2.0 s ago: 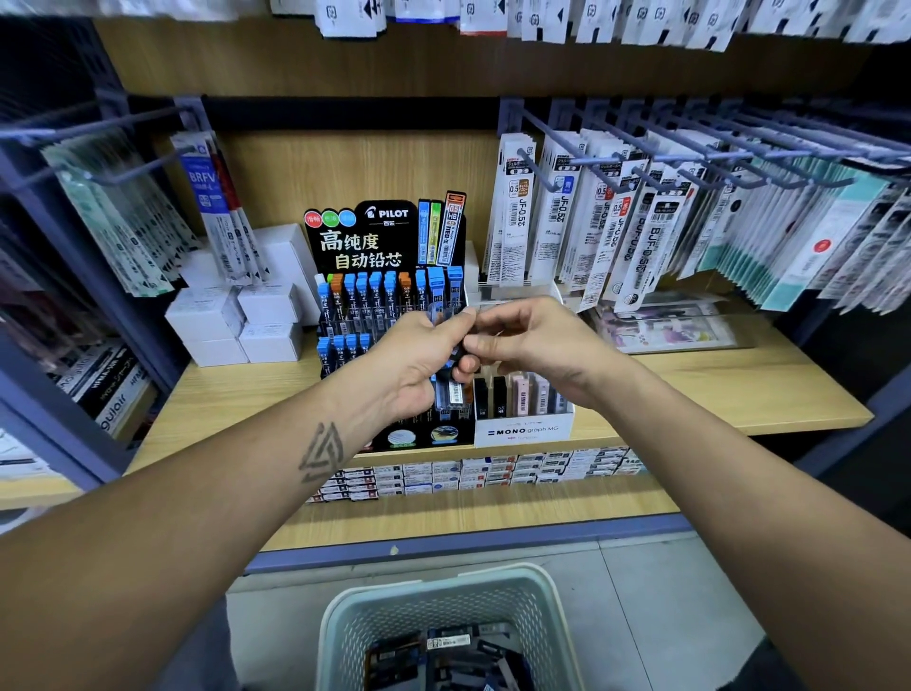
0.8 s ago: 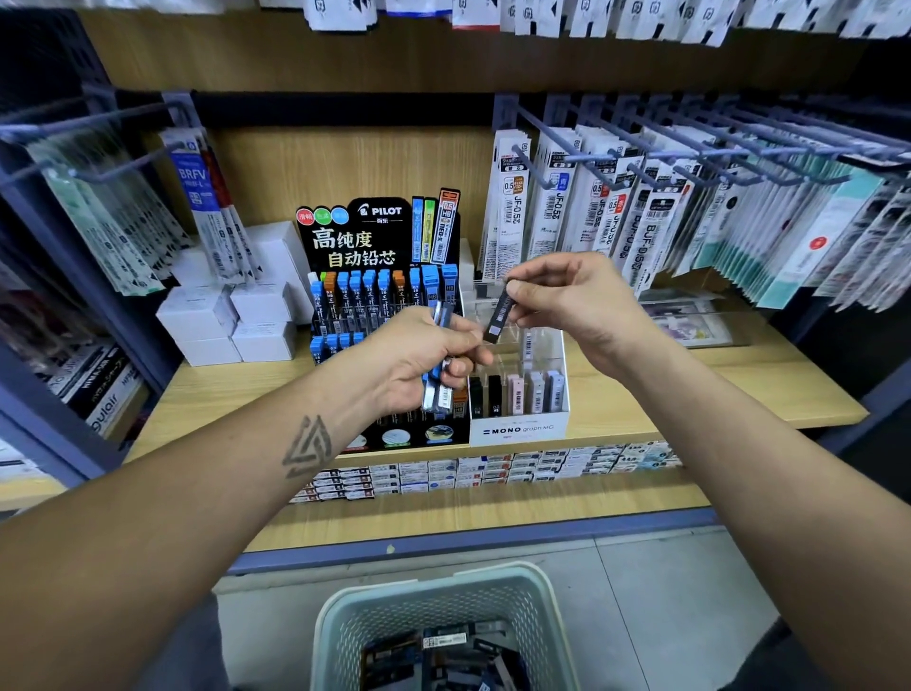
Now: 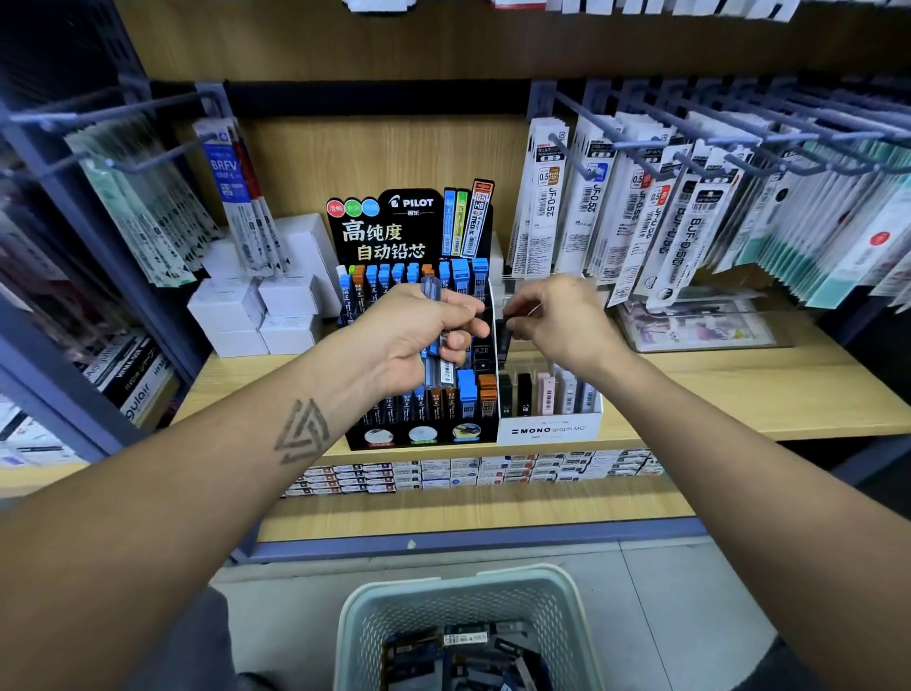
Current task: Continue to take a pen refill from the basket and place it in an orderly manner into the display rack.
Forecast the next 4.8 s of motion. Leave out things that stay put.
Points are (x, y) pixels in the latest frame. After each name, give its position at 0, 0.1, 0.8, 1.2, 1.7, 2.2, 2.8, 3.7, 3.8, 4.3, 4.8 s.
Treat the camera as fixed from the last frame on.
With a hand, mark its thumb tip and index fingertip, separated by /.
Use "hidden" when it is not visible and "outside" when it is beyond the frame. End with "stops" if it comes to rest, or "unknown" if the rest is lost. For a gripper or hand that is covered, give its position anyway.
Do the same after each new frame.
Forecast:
bunch of lead refill cases: (437, 350) (434, 351) (452, 387) (442, 387) (408, 363) (367, 360) (336, 359) (310, 370) (304, 355) (303, 332) (297, 333)
blue-capped lead refill case: hidden hidden hidden (525, 307) (482, 322) (435, 311) (419, 315) (421, 313) (424, 306) (401, 325) (397, 344)
left hand: (468, 319)/(480, 314) (466, 318)/(478, 314) (507, 354)/(514, 342) (496, 349)/(507, 349) (457, 331)/(460, 324) (384, 333)/(393, 321) (368, 331)/(377, 327) (384, 337)/(380, 340) (365, 323)/(360, 323) (317, 314)/(326, 309) (329, 304)/(330, 304)
right hand: (508, 324)/(501, 315) (505, 330)/(497, 322) (465, 323)/(461, 320) (520, 282)/(510, 277) (498, 313)/(496, 307) (466, 308)/(467, 294) (452, 311)/(447, 291) (449, 294)/(438, 275) (452, 285)/(442, 267) (409, 295)/(402, 289) (395, 323)/(390, 317)

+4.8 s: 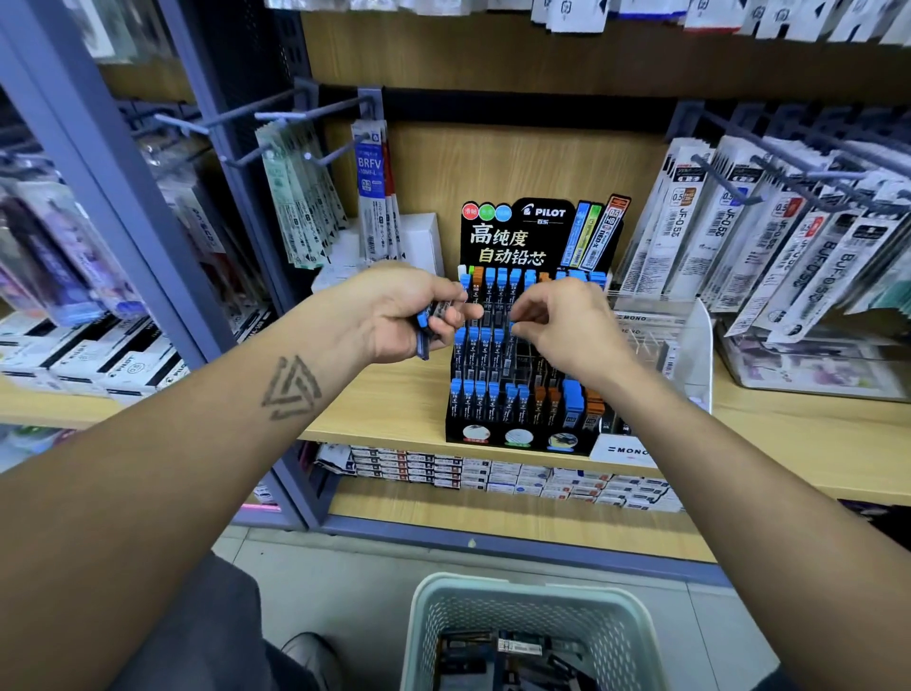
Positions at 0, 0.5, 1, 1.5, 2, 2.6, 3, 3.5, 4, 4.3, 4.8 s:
bunch of lead refill cases: (427, 325) (451, 342) (469, 359) (490, 362) (529, 352) (527, 356) (530, 360) hidden hidden hidden hidden
orange-capped lead refill case: hidden (466, 333) (508, 336) (565, 320) (615, 356) (599, 388) hidden hidden hidden hidden hidden
blue-capped lead refill case: hidden hidden hidden hidden hidden hidden (565, 335) (556, 319) (531, 318) (536, 298) (524, 312)
blue-capped lead refill case: hidden hidden hidden hidden hidden hidden hidden (460, 371) (449, 374) (442, 376) (438, 344)
left hand: (457, 301)/(463, 301) (481, 316)/(491, 325) (510, 327)/(529, 330) (542, 326)/(557, 333) (564, 333)/(574, 340) (563, 332)/(571, 331) (571, 346)/(585, 351) (526, 336)/(532, 343) (511, 325)/(512, 322) (519, 346)/(511, 350) (450, 319)/(462, 309)
right hand: (512, 326)/(508, 320) (516, 305)/(509, 299) (538, 313)/(535, 300) (598, 306)/(593, 287) (623, 332)/(622, 324) (599, 372)/(591, 367) (588, 329)/(576, 312) (584, 317)/(581, 303) (539, 337)/(536, 311) (533, 315)/(524, 277) (525, 300)/(522, 286)

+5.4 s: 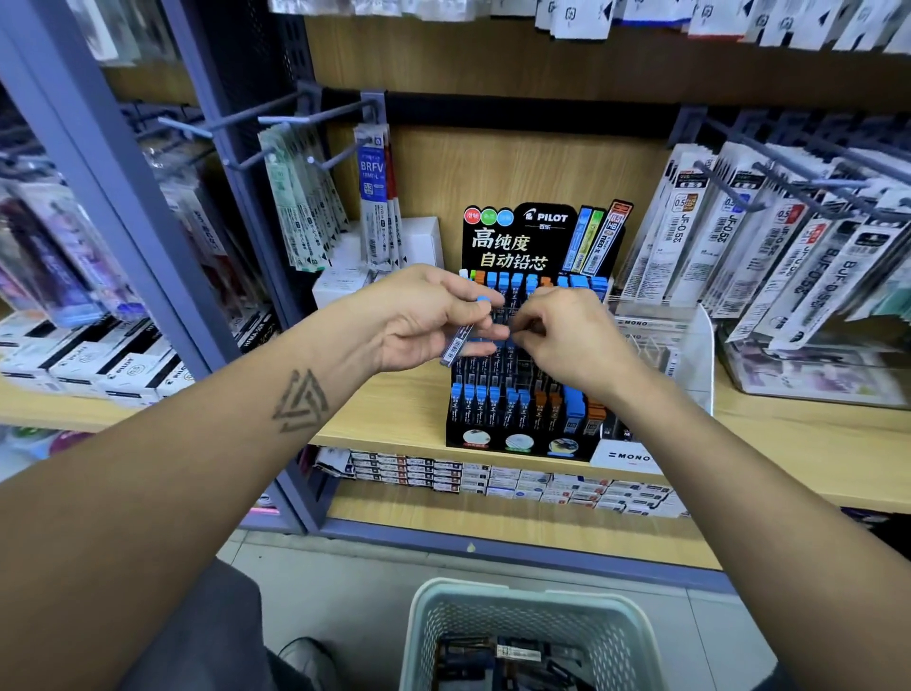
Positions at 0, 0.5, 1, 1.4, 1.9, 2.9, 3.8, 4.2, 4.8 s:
blue-capped lead refill case: (460, 339) (534, 318) (548, 338) (524, 351) hidden hidden hidden hidden hidden
left hand: (484, 321)/(495, 313) (524, 343)/(523, 326) (485, 332)/(507, 332) (470, 358)/(502, 351) (470, 347)/(495, 342) outside outside/(507, 679) outside/(522, 690) (536, 674)/(511, 680)
right hand: (516, 331)/(511, 332) (554, 300)/(553, 291) (552, 310)/(552, 303) (522, 335)/(519, 330) (556, 310)/(548, 307) outside outside outside/(542, 665) outside/(518, 690)

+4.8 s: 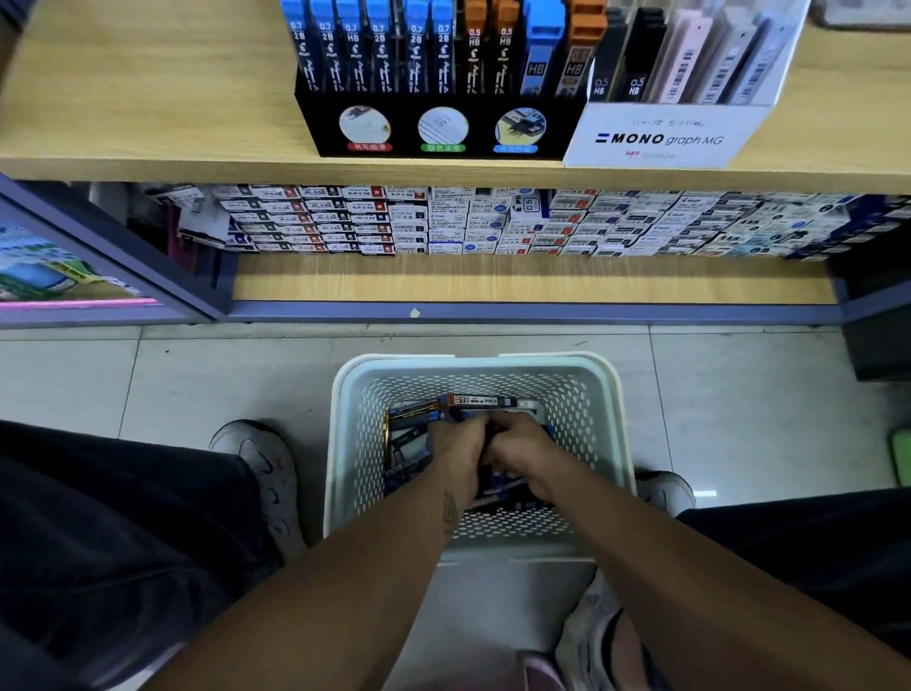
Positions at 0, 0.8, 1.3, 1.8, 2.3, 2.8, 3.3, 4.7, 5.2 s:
handful of lead refill cases: (458, 422) (451, 420) (453, 387) outside outside outside outside outside outside
dark grey lead refill case: hidden hidden (527, 354) outside outside outside outside hidden hidden
left hand: (490, 420)/(465, 426) (475, 425)/(473, 434) (518, 363)/(515, 366) outside outside outside outside outside outside
right hand: (490, 464)/(471, 435) (511, 432)/(496, 428) (532, 355)/(527, 345) outside outside outside outside outside outside

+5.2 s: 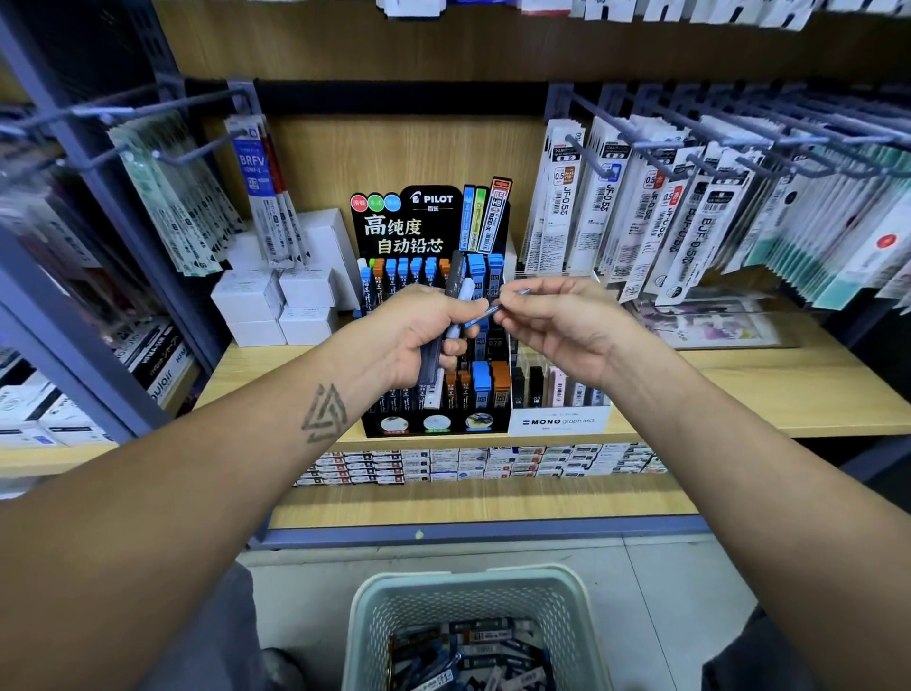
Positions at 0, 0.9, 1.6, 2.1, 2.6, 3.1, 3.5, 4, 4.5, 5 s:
handful of lead refill cases: (440, 331) (422, 311) (358, 295) (369, 324) (404, 325) (404, 310) (354, 306) (344, 320) (343, 332) (331, 328)
blue-capped lead refill case: (483, 315) (480, 296) (443, 322) hidden hidden hidden hidden hidden hidden hidden
blue-capped lead refill case: hidden hidden hidden hidden (461, 300) (480, 295) (450, 303) (421, 286) (413, 315) (431, 371)
pale blue lead refill case: hidden (442, 271) (380, 274) (398, 298) (435, 298) hidden hidden hidden hidden hidden
left hand: (488, 310)/(486, 318) (460, 287)/(451, 289) (398, 274)/(407, 284) (418, 296)/(426, 312) (456, 298)/(458, 310) (451, 290)/(457, 299) (400, 288)/(405, 295) (398, 303)/(400, 316) (395, 318)/(394, 325) (382, 312)/(389, 322)
right hand: (505, 308)/(501, 291) (505, 306)/(502, 291) (446, 299)/(445, 287) (437, 289)/(428, 283) (492, 291)/(487, 273) (512, 279)/(511, 260) (473, 284)/(467, 272) (447, 288)/(439, 263) (431, 287)/(430, 281) (426, 348)/(423, 348)

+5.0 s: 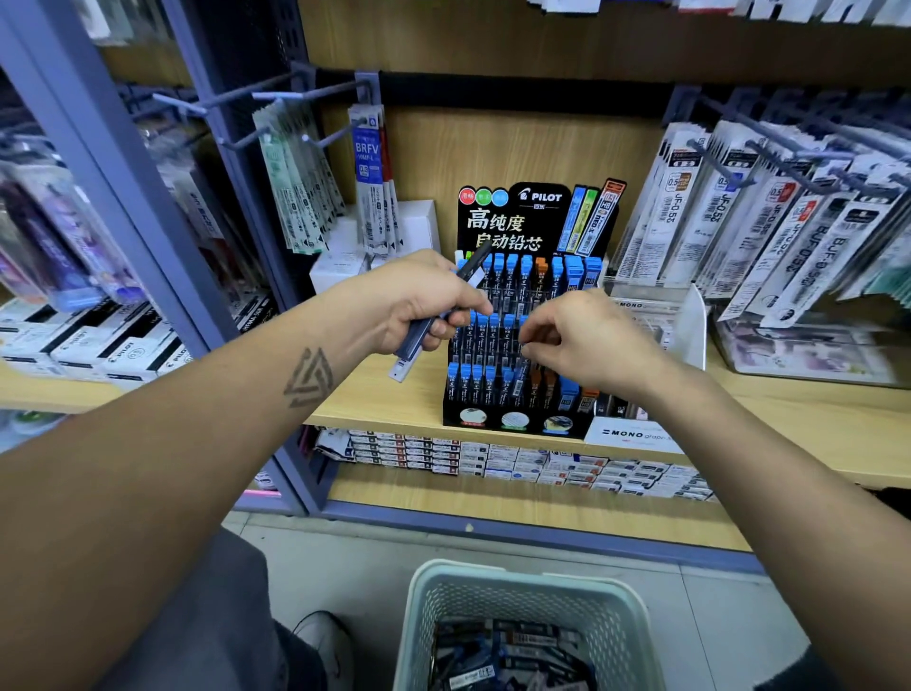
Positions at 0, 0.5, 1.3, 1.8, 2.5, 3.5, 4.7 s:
handful of lead refill cases: (430, 316) (438, 326) (464, 333) (512, 339) (631, 353) (600, 339) (605, 367)
blue-capped lead refill case: (522, 369) (519, 390) hidden hidden hidden hidden hidden
pale blue lead refill case: hidden hidden (534, 313) (596, 305) (726, 316) (701, 336) hidden
left hand: (481, 305)/(486, 316) (490, 315)/(489, 328) (528, 314)/(535, 339) (576, 317)/(580, 325) (689, 340)/(690, 339) (650, 317)/(650, 326) (674, 353)/(675, 354)
right hand: (520, 346)/(517, 345) (514, 380)/(515, 374) (562, 309)/(558, 295) (610, 300)/(604, 284) (719, 327)/(731, 313) (715, 320)/(713, 306) (682, 294)/(672, 283)

